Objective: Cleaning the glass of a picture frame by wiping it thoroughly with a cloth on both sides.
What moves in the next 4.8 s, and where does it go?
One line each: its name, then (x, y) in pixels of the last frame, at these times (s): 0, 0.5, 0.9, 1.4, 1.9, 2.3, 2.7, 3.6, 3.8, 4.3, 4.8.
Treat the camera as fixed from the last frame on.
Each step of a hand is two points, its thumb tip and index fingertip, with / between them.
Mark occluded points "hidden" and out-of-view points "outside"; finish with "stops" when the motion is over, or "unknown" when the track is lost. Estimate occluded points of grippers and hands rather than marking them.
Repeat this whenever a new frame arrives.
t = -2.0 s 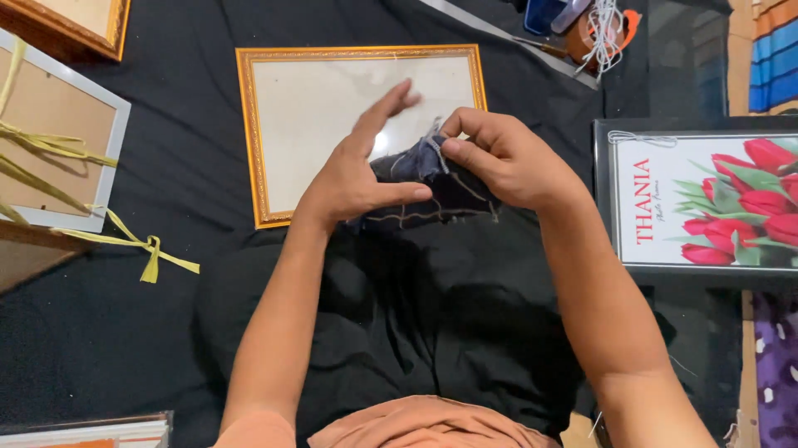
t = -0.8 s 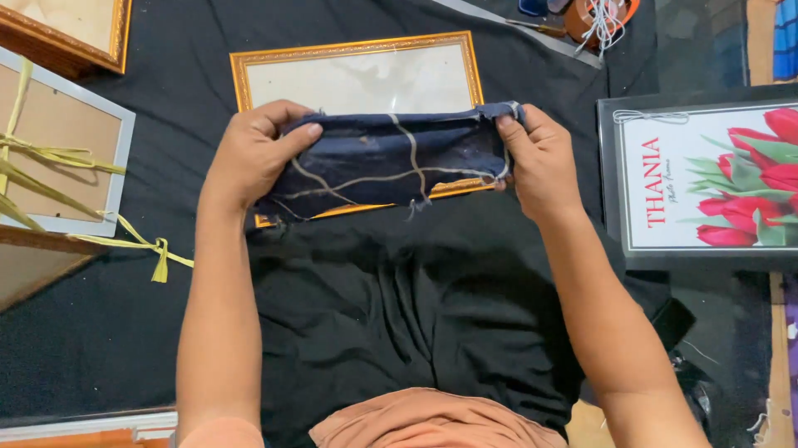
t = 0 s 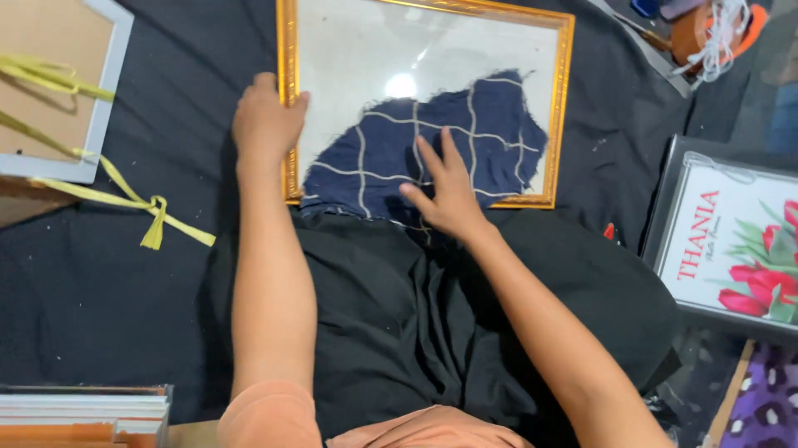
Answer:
navy checked cloth: (424, 152) (459, 151) (387, 134) (530, 166) (374, 131) (558, 142) (394, 136) (413, 99) (362, 72) (556, 23) (367, 8)
gold picture frame: (421, 102) (416, 102) (443, 102) (442, 106) (438, 103) (446, 101) (450, 103) (437, 106) (439, 112) (452, 104) (459, 98)
left hand: (302, 96)/(271, 81) (288, 97)/(272, 98) (322, 93)/(305, 86) (313, 101)/(297, 103) (307, 86)/(290, 92) (316, 107)/(300, 108) (307, 82)/(305, 107) (310, 64)/(304, 76) (311, 65)/(304, 87) (331, 83)/(310, 66) (306, 74)/(286, 62)
right hand: (409, 188)/(425, 142) (436, 197)/(443, 147) (324, 201)/(330, 147) (530, 203)/(548, 154) (316, 201)/(312, 161) (536, 149)/(557, 132) (335, 167)/(350, 134) (345, 133)/(369, 106) (326, 142)/(324, 94) (539, 21)/outside (304, 49)/(304, 5)

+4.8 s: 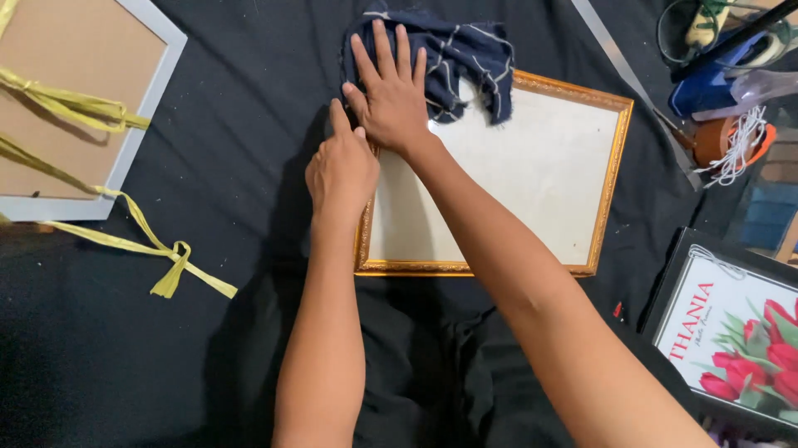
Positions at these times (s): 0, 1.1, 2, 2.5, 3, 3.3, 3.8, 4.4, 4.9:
navy checked cloth: (430, 65) (605, 245) (601, 219) (578, 179) (582, 141) (538, 237) (522, 120) (459, 209) (430, 71)
gold picture frame: (493, 172) (503, 194) (496, 179) (494, 169) (490, 177) (489, 192) (493, 178) (485, 175) (480, 166)
left hand: (357, 132)/(332, 106) (376, 171)/(364, 127) (371, 132)/(340, 153) (368, 143)/(359, 98) (369, 140)/(366, 99) (364, 145)/(364, 107) (369, 143)/(367, 107) (390, 141)/(361, 92) (366, 104)/(335, 69)
right hand: (347, 88)/(359, 40) (576, 265)/(603, 242) (564, 262)/(578, 229) (549, 187)/(562, 158) (517, 163)/(540, 129) (467, 289)/(472, 249) (467, 130)/(483, 85) (397, 284)/(397, 245) (370, 67)/(375, 15)

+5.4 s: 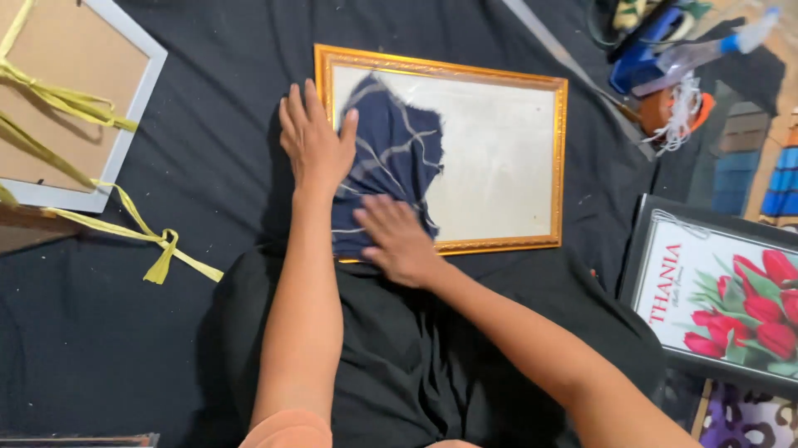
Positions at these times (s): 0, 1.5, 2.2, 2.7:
navy checked cloth: (384, 162) (550, 189) (636, 292) (636, 292)
gold picture frame: (443, 154) (448, 153) (466, 174) (461, 179)
left hand: (354, 115)/(309, 85) (368, 126)/(322, 92) (363, 192)/(314, 166) (361, 151)/(305, 136)
right hand: (368, 249)/(363, 209) (530, 224)/(540, 193) (547, 222)/(566, 205) (551, 212)/(563, 211)

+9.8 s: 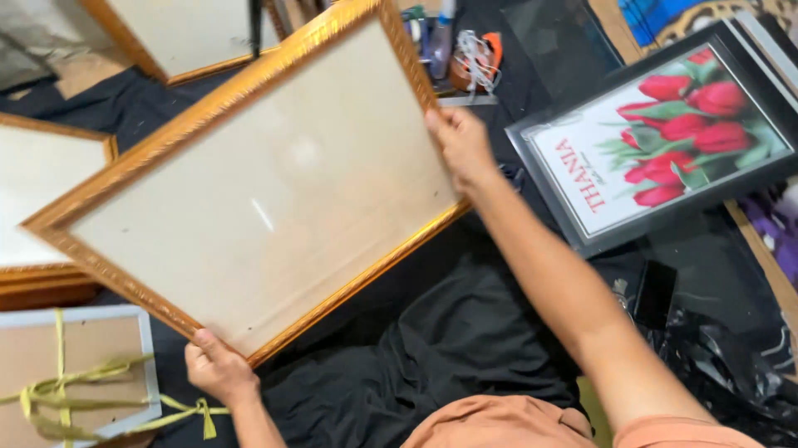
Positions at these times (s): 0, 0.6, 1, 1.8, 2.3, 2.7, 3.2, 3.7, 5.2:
navy checked cloth: (491, 188) (491, 188) (491, 188) (467, 186) (379, 237) (355, 306) (309, 280) (292, 299) (262, 244)
gold picture frame: (262, 187) (320, 242) (324, 246) (295, 237) (279, 253) (274, 240) stops
left hand: (199, 331)/(219, 342) (291, 317)/(293, 328) (301, 313)/(298, 328) (328, 337)/(298, 308) (334, 350)/(303, 324) (362, 317)/(353, 311) (279, 286)/(275, 288) (234, 259)/(239, 262) (298, 279)/(283, 265)
right hand: (427, 120)/(426, 121) (436, 183)/(438, 185) (425, 187)/(436, 183) (449, 195)/(469, 195) (412, 240)/(401, 235) (371, 297)/(362, 292) (330, 253)/(334, 256) (294, 246)/(300, 250) (352, 204)/(343, 200)

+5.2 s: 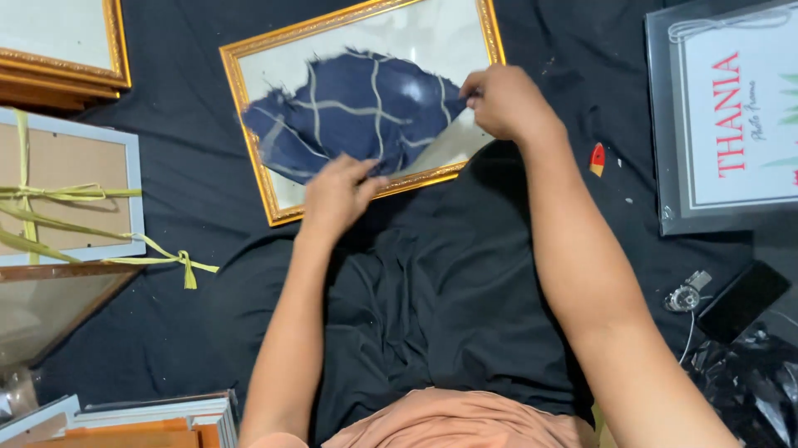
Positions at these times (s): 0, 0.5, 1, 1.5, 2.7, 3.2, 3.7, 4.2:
navy checked cloth: (355, 115) (386, 144) (451, 121) (288, 189) (318, 156) (280, 184) (299, 194) (304, 218)
gold picture frame: (368, 100) (369, 108) (378, 106) (369, 105) (386, 100) (364, 103) (354, 112) (359, 134)
left hand: (382, 185)/(370, 161) (417, 142)/(365, 132) (485, 173)/(486, 134) (320, 206)/(266, 173) (341, 169)/(302, 143) (309, 174)/(263, 168) (351, 191)/(312, 173) (362, 223)/(322, 197)
right hand: (476, 103)/(466, 92) (489, 66)/(490, 49) (489, 59)/(490, 44) (486, 82)/(497, 72) (465, 84)/(471, 80) (474, 113)/(498, 95) (478, 162)/(495, 140) (522, 184)/(543, 166)

